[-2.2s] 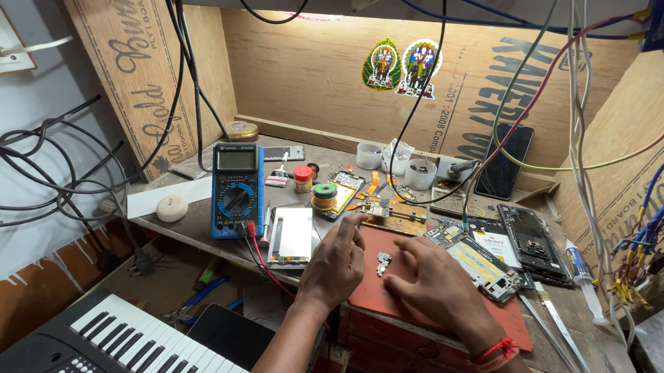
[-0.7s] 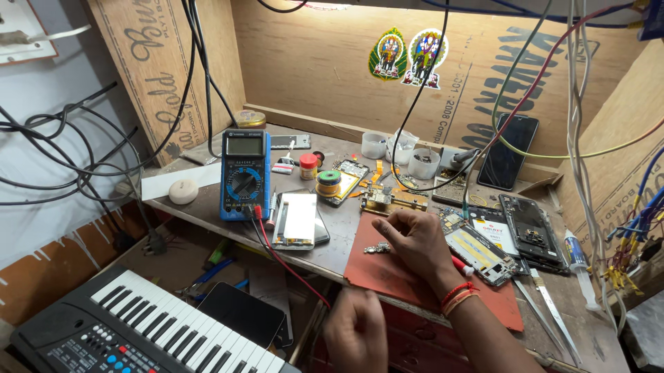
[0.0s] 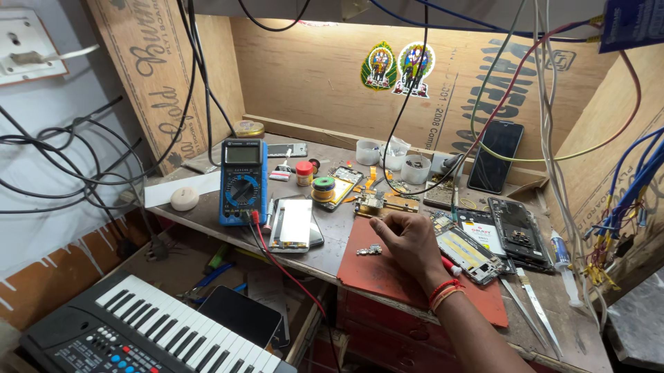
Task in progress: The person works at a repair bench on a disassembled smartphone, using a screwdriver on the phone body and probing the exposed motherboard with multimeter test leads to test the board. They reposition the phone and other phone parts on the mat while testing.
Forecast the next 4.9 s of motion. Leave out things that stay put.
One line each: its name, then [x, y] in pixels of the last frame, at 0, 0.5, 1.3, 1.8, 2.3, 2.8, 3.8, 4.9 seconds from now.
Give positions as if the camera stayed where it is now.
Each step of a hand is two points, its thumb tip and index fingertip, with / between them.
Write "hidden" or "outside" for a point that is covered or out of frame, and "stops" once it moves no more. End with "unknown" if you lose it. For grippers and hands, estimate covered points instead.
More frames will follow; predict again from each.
red multimeter test probe: hidden [355, 333] [333, 307] [334, 348] [333, 343] [336, 315] [345, 229] [379, 255]
black multimeter test probe: hidden hidden hidden [456, 310] [468, 292] [438, 292] [348, 255] [354, 240]
left hand: [373, 347]/[369, 361] [378, 328]/[379, 335] [331, 301]/[336, 304] [333, 338]/[344, 340] [336, 330]/[348, 330] [354, 326]/[352, 334] [365, 239]/[375, 250] [372, 241]/[373, 266]
right hand: [374, 220]/[386, 236] [374, 230]/[380, 234] [394, 239]/[386, 217] [399, 246]/[386, 219] [384, 252]/[378, 226] [379, 238]/[378, 259] [378, 259]/[389, 252] [369, 244]/[361, 215]

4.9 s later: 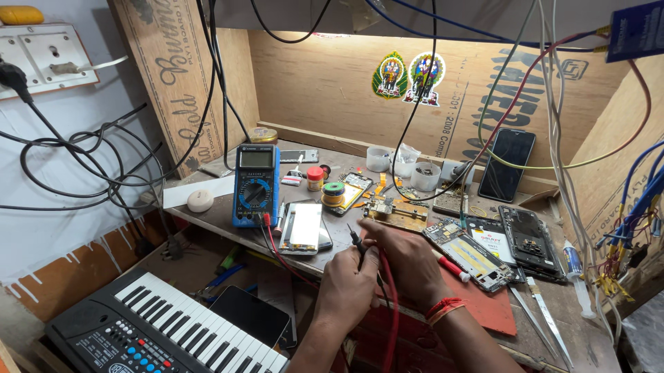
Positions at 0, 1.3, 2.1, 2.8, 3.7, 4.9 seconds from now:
red multimeter test probe: [382, 259] [444, 228] [400, 227] stops
black multimeter test probe: [358, 243] [351, 245] [367, 248] [379, 240] stops
left hand: [375, 245]/[376, 269] [344, 245]/[357, 206] [391, 253]/[368, 212] [260, 193]/[247, 190] [258, 192]/[250, 190] [258, 193]/[245, 194]
right hand: [372, 248]/[365, 220] [431, 202]/[417, 193] [379, 239]/[374, 219] [378, 233]/[380, 216] stops

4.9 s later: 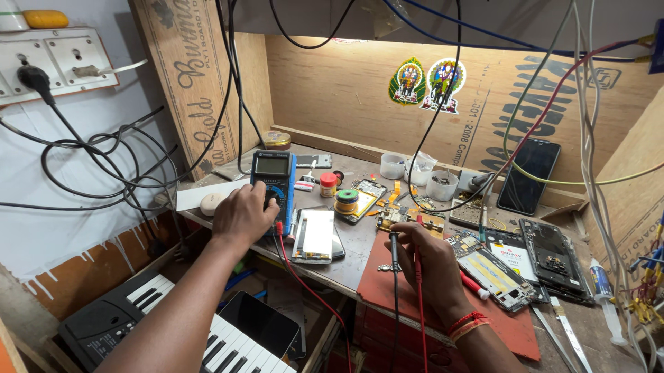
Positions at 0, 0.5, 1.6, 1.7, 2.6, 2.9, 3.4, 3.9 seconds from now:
red multimeter test probe: [418, 245] [417, 245] [417, 247] [420, 245] [433, 248] [430, 253] [425, 241] [431, 240]
black multimeter test probe: [394, 251] [394, 250] [387, 255] [387, 251] [366, 238] [352, 228] [364, 247] [374, 230]
left hand: [272, 200]/[259, 201] [273, 203]/[264, 203] [394, 267]/[385, 228] [404, 250]/[395, 226] [389, 228]/[376, 230] [384, 229]/[372, 242] [398, 253]/[389, 246] [397, 245]/[388, 252]
right hand: [397, 244]/[395, 226] [396, 245]/[394, 227] [392, 245]/[394, 233] [394, 243]/[397, 230] [429, 231]/[408, 228] [410, 234]/[409, 251] [407, 239]/[405, 232] [426, 232]/[420, 248]

